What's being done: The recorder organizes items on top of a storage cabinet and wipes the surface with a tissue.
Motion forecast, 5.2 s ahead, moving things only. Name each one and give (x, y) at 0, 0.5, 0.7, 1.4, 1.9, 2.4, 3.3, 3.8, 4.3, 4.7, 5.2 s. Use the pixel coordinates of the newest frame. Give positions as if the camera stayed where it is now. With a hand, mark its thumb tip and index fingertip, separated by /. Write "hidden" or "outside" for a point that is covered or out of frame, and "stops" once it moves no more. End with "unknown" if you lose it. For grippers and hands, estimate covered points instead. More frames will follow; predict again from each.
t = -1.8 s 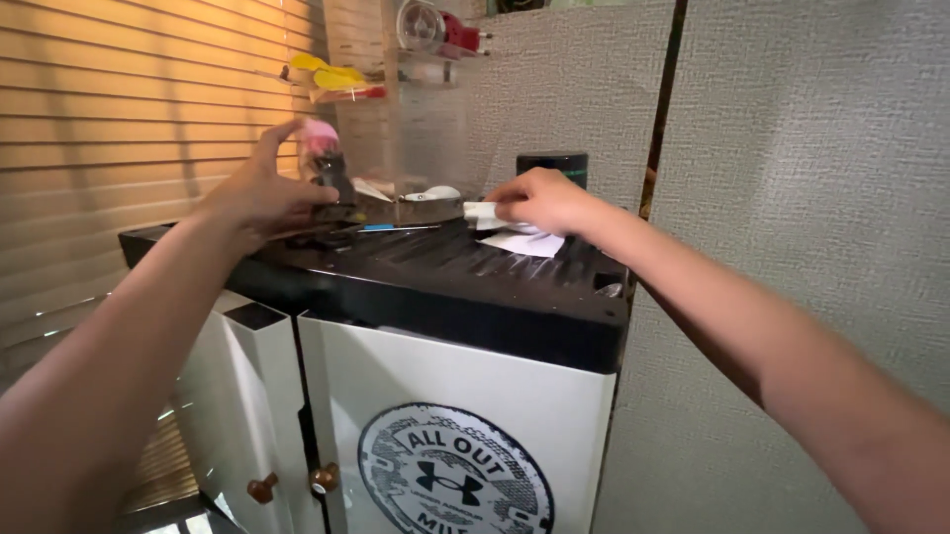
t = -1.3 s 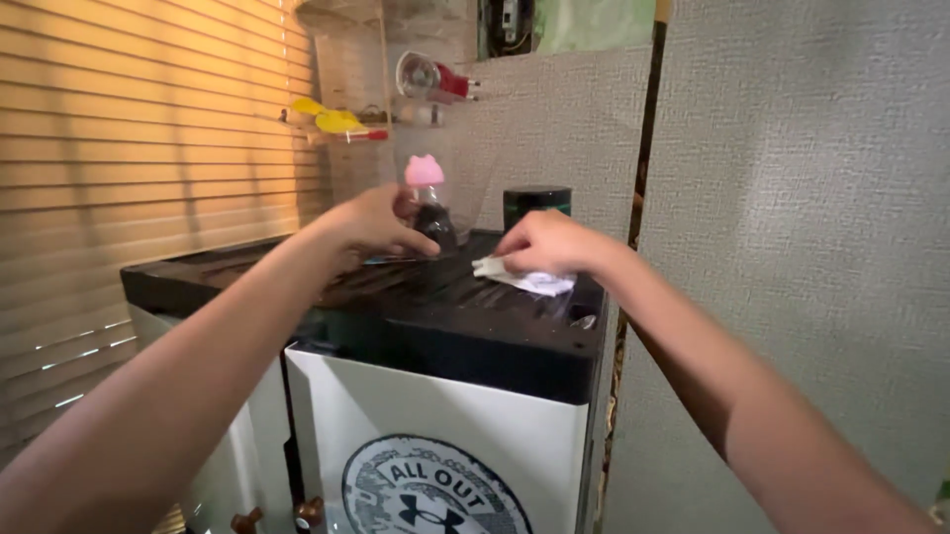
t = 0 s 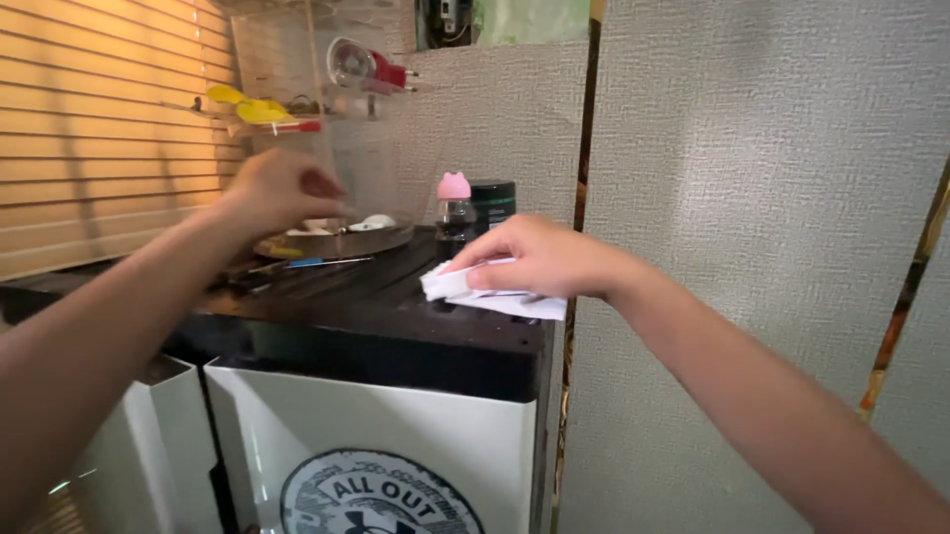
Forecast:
white tissue: (487, 292) (403, 289) (421, 291) (425, 286) (428, 288) (434, 283) (377, 286) (369, 268) (341, 287) (434, 245) (479, 280)
black-handled scissors with thin metal tools: (260, 273) (260, 273) (254, 271) (237, 263) (205, 226) (188, 240) (210, 222) (201, 224) (205, 219) (213, 224) (196, 253)
left hand: (341, 210)/(338, 193) (292, 271)/(280, 272) (283, 270)/(286, 254) (273, 246)/(273, 242) (230, 221)/(227, 205) (207, 242)/(208, 223) (209, 231)/(222, 219) (213, 230)/(222, 228) (217, 223)/(232, 218) (237, 235)/(258, 233) (257, 270)/(253, 276)
right hand: (470, 288)/(447, 275) (390, 282)/(375, 272) (407, 284)/(386, 274) (416, 284)/(398, 271) (417, 288)/(398, 276) (422, 279)/(406, 268) (364, 283)/(344, 272) (341, 249)/(327, 242) (320, 281)/(298, 278) (409, 228)/(390, 228) (467, 271)/(444, 265)

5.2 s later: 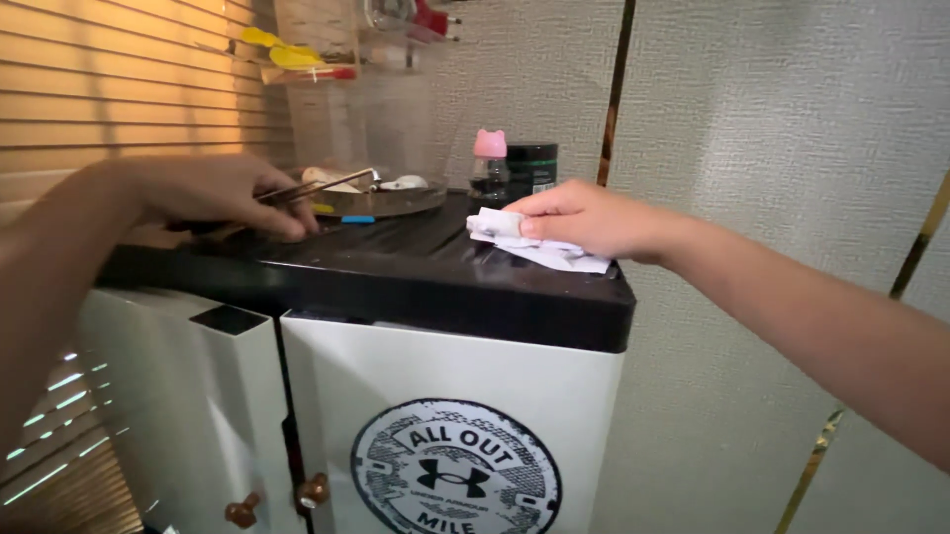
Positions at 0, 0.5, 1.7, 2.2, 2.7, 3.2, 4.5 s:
white tissue: (531, 242) (530, 244) (532, 242) (534, 241) (546, 233) (511, 192) (494, 223)
black-handled scissors with thin metal tools: (275, 199) (282, 200) (391, 220) (455, 237) stops
left hand: (308, 225)/(299, 232) (295, 241)/(287, 231) (429, 211)/(420, 219) (452, 188)/(450, 197) (387, 173)/(385, 192) (329, 211)/(341, 180) (331, 221)/(347, 215)
right hand: (521, 232)/(495, 227) (530, 240)/(502, 234) (534, 237)/(507, 236) (537, 238)/(509, 234) (540, 215)/(522, 207) (506, 166)/(496, 161) (493, 200)/(474, 191)

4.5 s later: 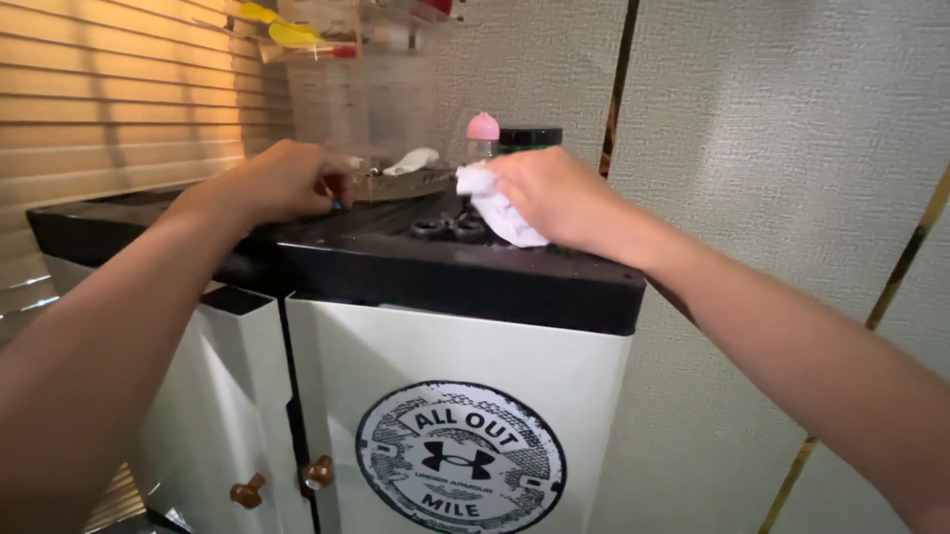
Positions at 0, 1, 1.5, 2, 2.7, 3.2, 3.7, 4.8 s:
white tissue: (497, 208) (485, 200) (490, 203) (425, 187) (432, 206) (390, 228) (408, 210) (387, 223)
small blue piece: (340, 205) (282, 249) hidden hidden hidden hidden hidden hidden
clear tiered rotating organizer: (364, 86) (364, 86) (364, 86) (364, 86) (364, 86) (364, 86) (364, 86) (345, 75)
left hand: (329, 205)/(345, 200) (281, 250)/(312, 242) (308, 207)/(330, 200) (318, 166)/(320, 153) (304, 159)/(312, 157) (269, 142)/(288, 135) (313, 144)/(326, 156) (319, 175)/(328, 165)
right hand: (497, 184)/(477, 175) (482, 180)/(451, 168) (484, 182)/(455, 172) (405, 164)/(391, 164) (434, 203)/(429, 197) (383, 221)/(349, 209) (410, 209)/(391, 197) (390, 213)/(369, 204)

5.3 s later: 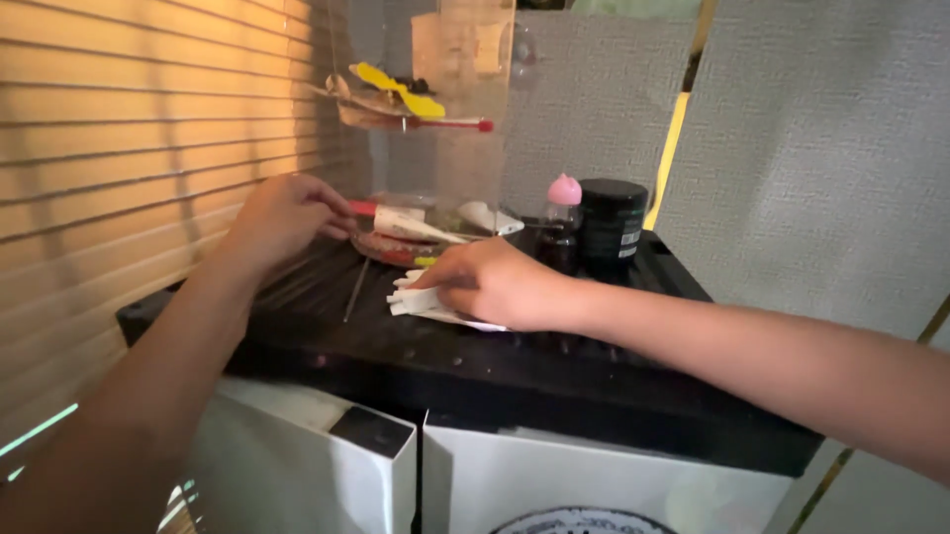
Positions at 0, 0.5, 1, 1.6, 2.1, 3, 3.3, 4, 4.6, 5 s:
white tissue: (430, 303) (455, 307) (428, 294) (417, 291) (359, 306) (302, 277) (309, 263) (292, 255) (267, 291) (448, 309)
thin metal rod: (356, 289) (352, 269) (350, 267) (329, 263) (278, 234) (172, 237) (169, 236) (156, 205) (190, 190) (252, 222)
left hand: (330, 211)/(348, 214) (349, 280)/(334, 271) (339, 264)/(342, 257) (315, 258)/(312, 251) (248, 233)/(254, 229) (190, 221)/(205, 201) (189, 226)/(204, 206) (178, 210)/(189, 189) (193, 217)/(203, 195) (230, 241)/(240, 225)
right hand: (447, 301)/(413, 289) (452, 288)/(420, 274) (441, 291)/(409, 280) (417, 267)/(391, 254) (366, 295)/(334, 285) (303, 240)/(272, 232) (335, 259)/(303, 249) (305, 250)/(292, 246) (306, 294)/(255, 288) (495, 301)/(435, 309)

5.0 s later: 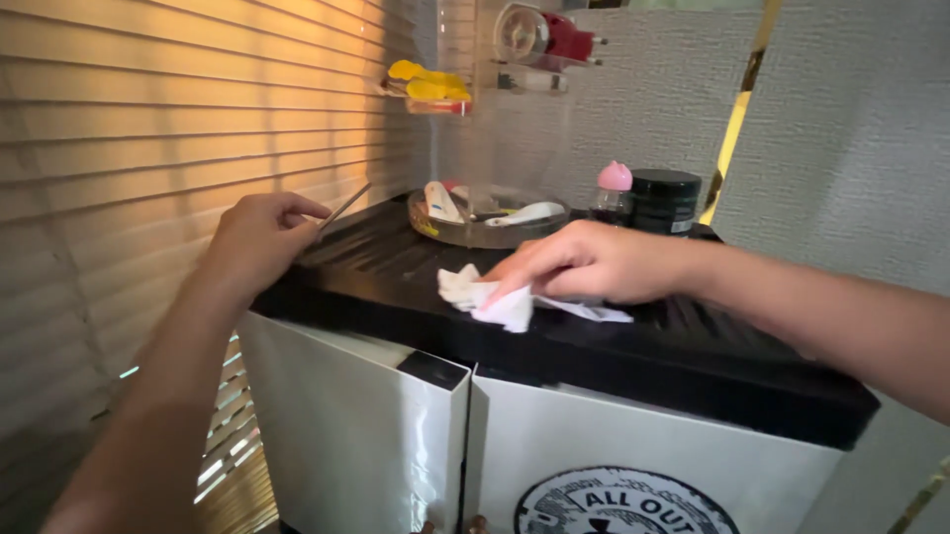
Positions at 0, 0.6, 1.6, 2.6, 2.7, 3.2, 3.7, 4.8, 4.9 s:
white tissue: (505, 301) (617, 318) (677, 269) (681, 269) (678, 269) (599, 267) (620, 270) (621, 263) (620, 259)
thin metal rod: (338, 211) (398, 214) (677, 279) (602, 276) stops
clear tiered rotating organizer: (497, 119) (497, 119) (497, 119) (490, 122) (494, 125) (498, 125) (526, 141) stops
white tube with blue square: (442, 203) (442, 203) (442, 203) (478, 204) (489, 210) (495, 208) (490, 253) (508, 262) (508, 262)
left hand: (313, 229)/(322, 215) (352, 231)/(364, 219) (574, 276)/(579, 250) (434, 218)/(445, 207) (446, 225)/(454, 213) (483, 229)/(488, 205) (455, 247)/(462, 242) (484, 232)/(489, 215) (486, 236)/(476, 211)
right hand: (550, 296)/(492, 299) (619, 305)/(560, 303) (676, 237)/(645, 221) (677, 241)/(646, 221) (674, 241)/(643, 222) (590, 241)/(551, 231) (612, 252)/(589, 234) (614, 234)/(590, 219) (615, 229)/(589, 216)

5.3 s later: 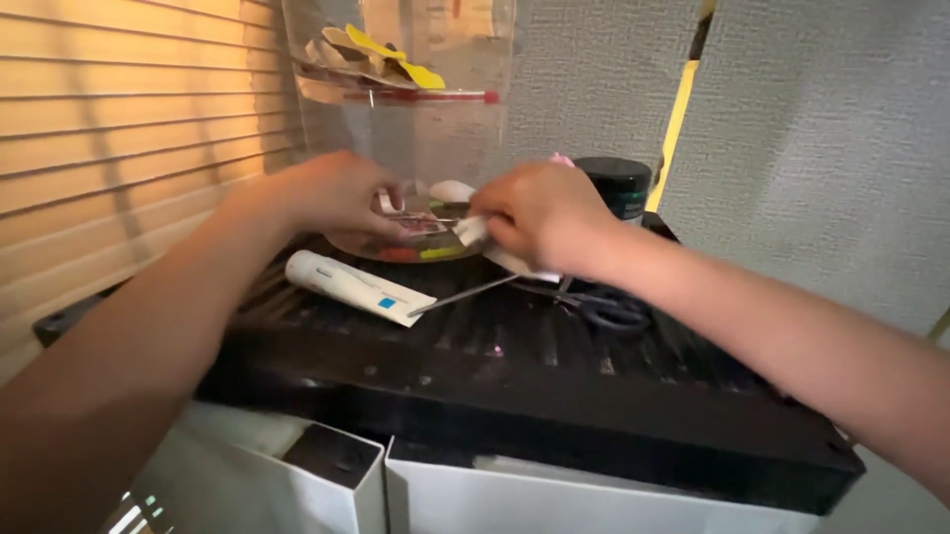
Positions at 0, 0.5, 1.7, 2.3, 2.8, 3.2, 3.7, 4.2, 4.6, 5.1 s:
white tissue: (497, 246) (517, 256) (519, 215) (524, 223) (525, 227) (522, 225) (520, 224) (523, 222) (464, 226) (419, 242)
red printed card packet: (416, 223) (416, 223) (416, 223) (418, 219) (386, 186) (387, 181) (376, 260) (390, 276) stops
wooden toothpick: (429, 221) (430, 228) (422, 282) stops
left hand: (400, 245)/(390, 213) (388, 241)/(381, 224) (387, 199)/(374, 203) (407, 242)/(412, 216) (384, 172)/(408, 146) (361, 191)/(387, 152) (335, 255)/(363, 259) (369, 192)/(392, 189) (352, 225)/(342, 216) (359, 223)/(344, 216)
right hand: (494, 220)/(480, 213) (510, 223)/(486, 213) (532, 186)/(510, 177) (529, 190)/(507, 180) (528, 194)/(504, 185) (528, 195)/(507, 184) (524, 192)/(503, 181) (531, 192)/(511, 181) (454, 206)/(432, 192) (415, 229)/(375, 222)

